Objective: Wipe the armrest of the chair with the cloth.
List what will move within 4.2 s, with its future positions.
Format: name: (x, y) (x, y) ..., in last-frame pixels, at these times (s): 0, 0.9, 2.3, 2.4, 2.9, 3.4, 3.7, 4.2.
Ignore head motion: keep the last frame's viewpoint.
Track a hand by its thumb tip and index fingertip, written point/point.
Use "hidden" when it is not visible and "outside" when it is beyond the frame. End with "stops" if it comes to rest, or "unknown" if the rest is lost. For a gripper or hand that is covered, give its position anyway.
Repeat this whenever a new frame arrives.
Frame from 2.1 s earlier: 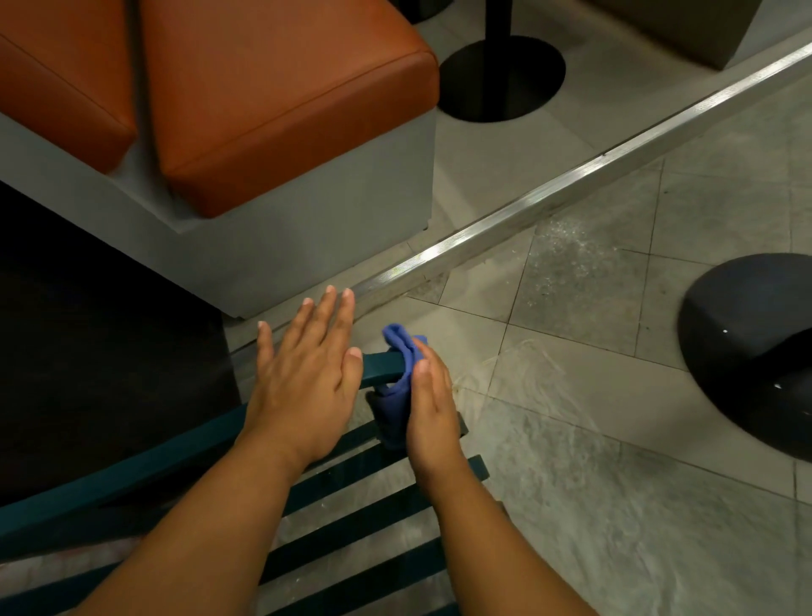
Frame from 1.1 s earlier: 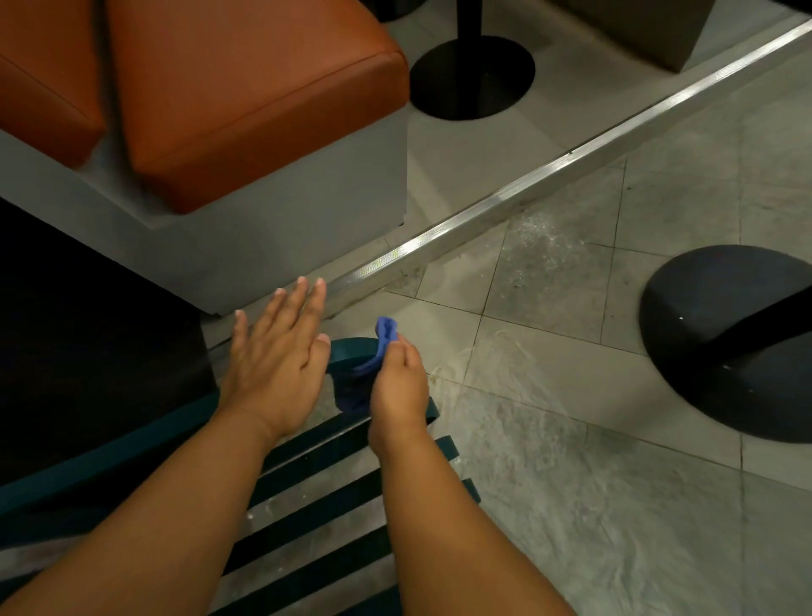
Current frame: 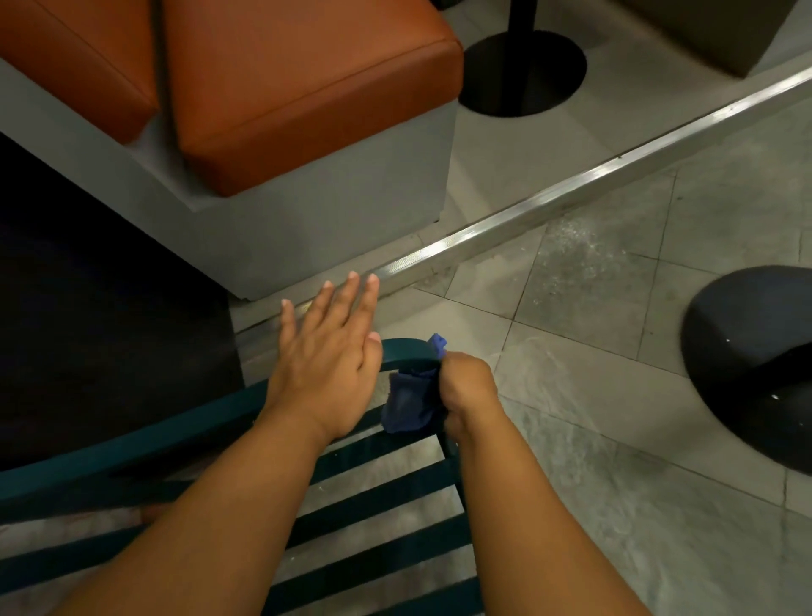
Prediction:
blue cloth: (414, 394) (270, 389) outside outside outside hidden hidden hidden
left hand: (368, 325)/(368, 267) (125, 546)/(81, 477) outside outside unknown
right hand: (437, 338)/(422, 370) (250, 424)/(221, 371) outside outside outside unknown

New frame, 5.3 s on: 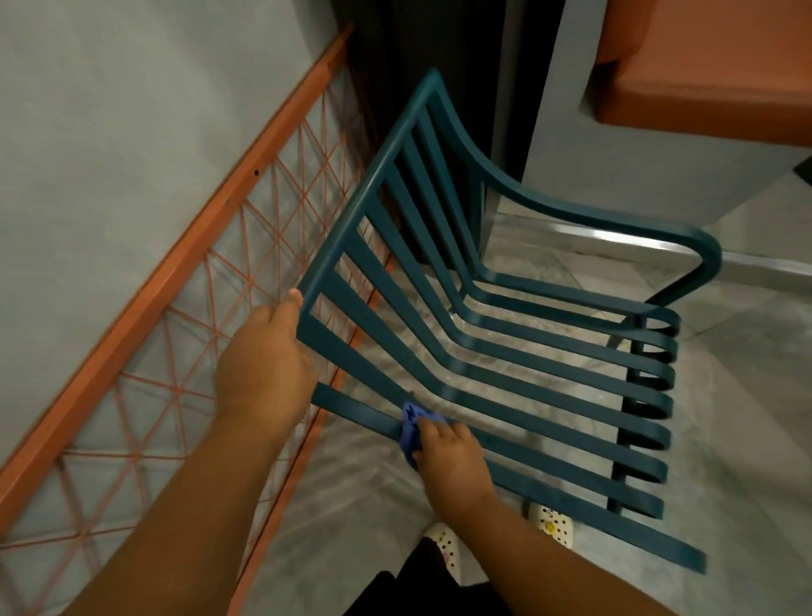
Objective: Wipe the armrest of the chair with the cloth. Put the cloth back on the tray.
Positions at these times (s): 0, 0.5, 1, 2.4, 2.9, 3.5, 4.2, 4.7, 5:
blue cloth: (416, 429) (389, 424) (489, 465) (688, 540) (698, 552) (675, 566) (700, 535) outside outside
left hand: (285, 340)/(289, 282) (375, 386)/(378, 321) (451, 459)/(465, 429) (673, 556)/(657, 526) (655, 553)/(642, 520) (662, 566)/(652, 530) (661, 561)/(651, 517) (770, 438)/(698, 433) outside
right hand: (418, 445)/(417, 414) (397, 440)/(400, 408) (504, 486)/(505, 453) (704, 559)/(674, 522) (709, 543)/(691, 537) (685, 538)/(675, 531) (684, 550)/(680, 527) outside/(774, 418) outside

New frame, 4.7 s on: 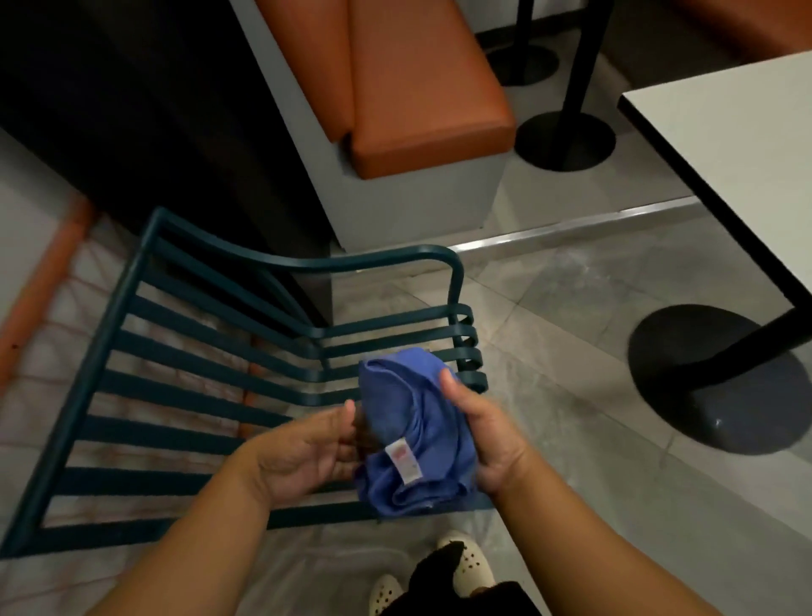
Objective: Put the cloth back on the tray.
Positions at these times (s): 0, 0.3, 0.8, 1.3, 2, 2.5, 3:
blue cloth: (414, 432) (368, 393) (356, 383) outside outside outside outside
left hand: (365, 412)/(388, 416) (342, 359)/(350, 341) (283, 273)/(310, 266) outside/(549, 525) outside outside outside
right hand: (433, 377)/(390, 391) (362, 404)/(367, 338) (387, 348)/(365, 324) outside/(555, 516) outside outside outside

